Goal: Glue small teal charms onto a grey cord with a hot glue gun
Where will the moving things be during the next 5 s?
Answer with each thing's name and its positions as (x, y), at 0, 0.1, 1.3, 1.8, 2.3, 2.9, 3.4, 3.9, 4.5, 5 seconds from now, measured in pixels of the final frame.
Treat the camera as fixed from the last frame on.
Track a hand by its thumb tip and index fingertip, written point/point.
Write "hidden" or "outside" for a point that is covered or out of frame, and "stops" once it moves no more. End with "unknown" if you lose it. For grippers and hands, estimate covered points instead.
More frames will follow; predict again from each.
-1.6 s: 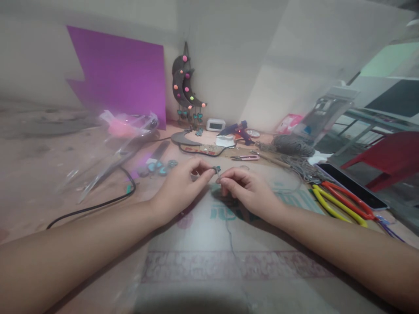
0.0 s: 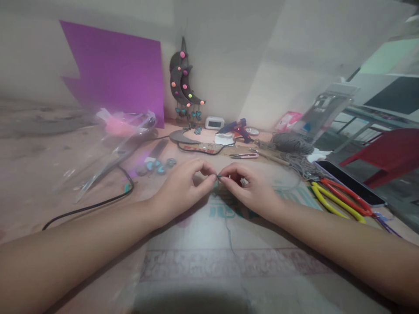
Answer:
blue hot glue gun: (236, 127) (236, 127) (236, 127) (236, 127) (236, 127) (235, 128) (241, 127) (240, 121) (264, 162) (259, 172)
small teal charm: (217, 178) (218, 178) (219, 171) (216, 169) stops
left hand: (213, 177)/(214, 178) (212, 178)/(213, 179) (215, 174)/(216, 178) (211, 169)/(211, 176) stops
right hand: (221, 178)/(220, 180) (221, 179)/(219, 181) (223, 170)/(223, 175) (243, 157)/(238, 156) (258, 137)/(254, 146) (236, 137)/(239, 133) (240, 133)/(243, 133) (233, 129)/(231, 130) (253, 168)/(244, 171) (247, 177)/(251, 184)

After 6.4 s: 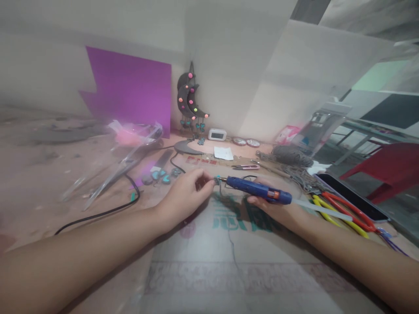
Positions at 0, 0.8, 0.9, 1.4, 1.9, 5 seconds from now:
blue hot glue gun: (257, 189) (257, 190) (257, 190) (258, 189) (258, 188) (238, 142)
right hand: (243, 195)/(256, 198) (244, 195)/(254, 196) (244, 195)/(254, 197) (244, 195)/(254, 198) (245, 194)/(256, 197) (243, 149)/(242, 148)

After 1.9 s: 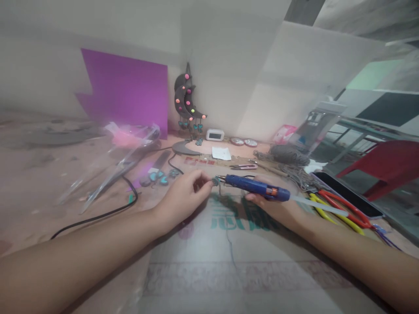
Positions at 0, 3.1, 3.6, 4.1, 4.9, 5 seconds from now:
blue hot glue gun: (255, 188) (235, 142) stops
grey cord: (219, 193) (218, 191) (220, 192) (224, 184) stops
right hand: (243, 194)/(254, 196) (240, 149)/(240, 148) (230, 170)/(226, 163) (224, 191)/(224, 180) (226, 186)/(226, 188) (227, 186)/(226, 189)

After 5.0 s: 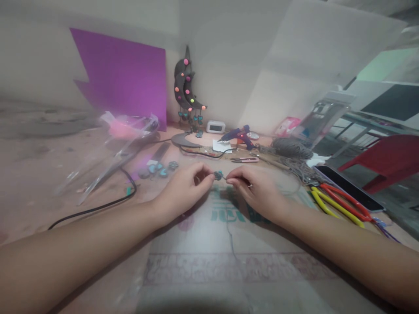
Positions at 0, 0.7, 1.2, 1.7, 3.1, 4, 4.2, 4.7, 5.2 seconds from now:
left hand: (214, 175)/(214, 181) (213, 176)/(213, 180) (213, 175)/(212, 180) (214, 176)/(214, 180) (218, 176)/(219, 172) (215, 173)/(211, 182) (216, 177)/(213, 184) stops
right hand: (228, 178)/(227, 182) (228, 179)/(227, 183) (229, 178)/(230, 181) (226, 176)/(224, 186) (222, 181)/(226, 193) (224, 182)/(224, 179) (226, 182)/(224, 183) (226, 179)/(222, 184) (225, 179)/(219, 183)

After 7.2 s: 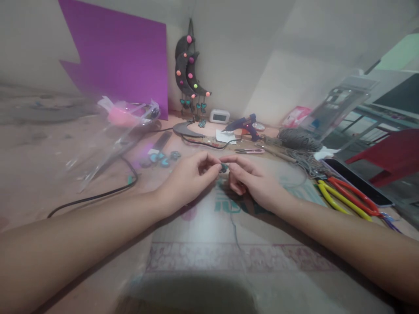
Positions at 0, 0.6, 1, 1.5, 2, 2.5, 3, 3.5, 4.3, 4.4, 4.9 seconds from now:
grey cord: (228, 176) (228, 175) (229, 172) (231, 170) (232, 161) (228, 169) (226, 174) (225, 178) (225, 182) stops
right hand: (227, 165)/(218, 164) (227, 164)/(226, 173) (227, 165)/(226, 165) (229, 162)/(224, 160) (230, 166)/(232, 159) (229, 168)/(230, 177) (223, 171)/(226, 189) (225, 169)/(227, 172) (222, 172)/(229, 178) (222, 171)/(229, 178) (226, 167)/(228, 173)

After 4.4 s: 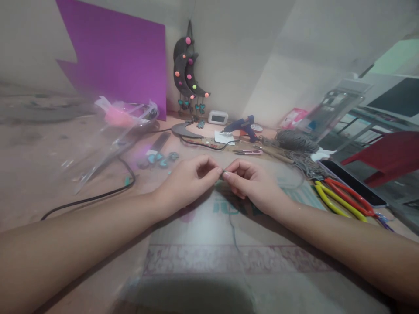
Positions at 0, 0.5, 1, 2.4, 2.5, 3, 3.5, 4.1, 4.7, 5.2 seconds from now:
blue hot glue gun: (244, 125) (244, 125) (244, 125) (244, 125) (244, 125) (244, 125) (244, 125) (243, 126) (277, 134) (267, 176)
small teal charm: (222, 174) (224, 173) (226, 172) (225, 169) (225, 169) (224, 169) (223, 168) (222, 171) (222, 169) (218, 166)
left hand: (220, 169)/(218, 178) (221, 167)/(219, 177) (223, 169)/(222, 173) (222, 170)/(220, 175) (221, 170)/(219, 175) (222, 170)/(219, 175) (221, 168)/(217, 173) (218, 170)/(217, 174) (218, 167)/(214, 174) (215, 164)/(211, 171)
right hand: (221, 172)/(228, 179) (224, 168)/(226, 175) (225, 167)/(227, 174) (232, 162)/(226, 170) (229, 165)/(225, 170) (229, 165)/(229, 171) (262, 138)/(259, 131) (243, 135)/(245, 132) (258, 144)/(255, 146) (250, 184)/(255, 182)

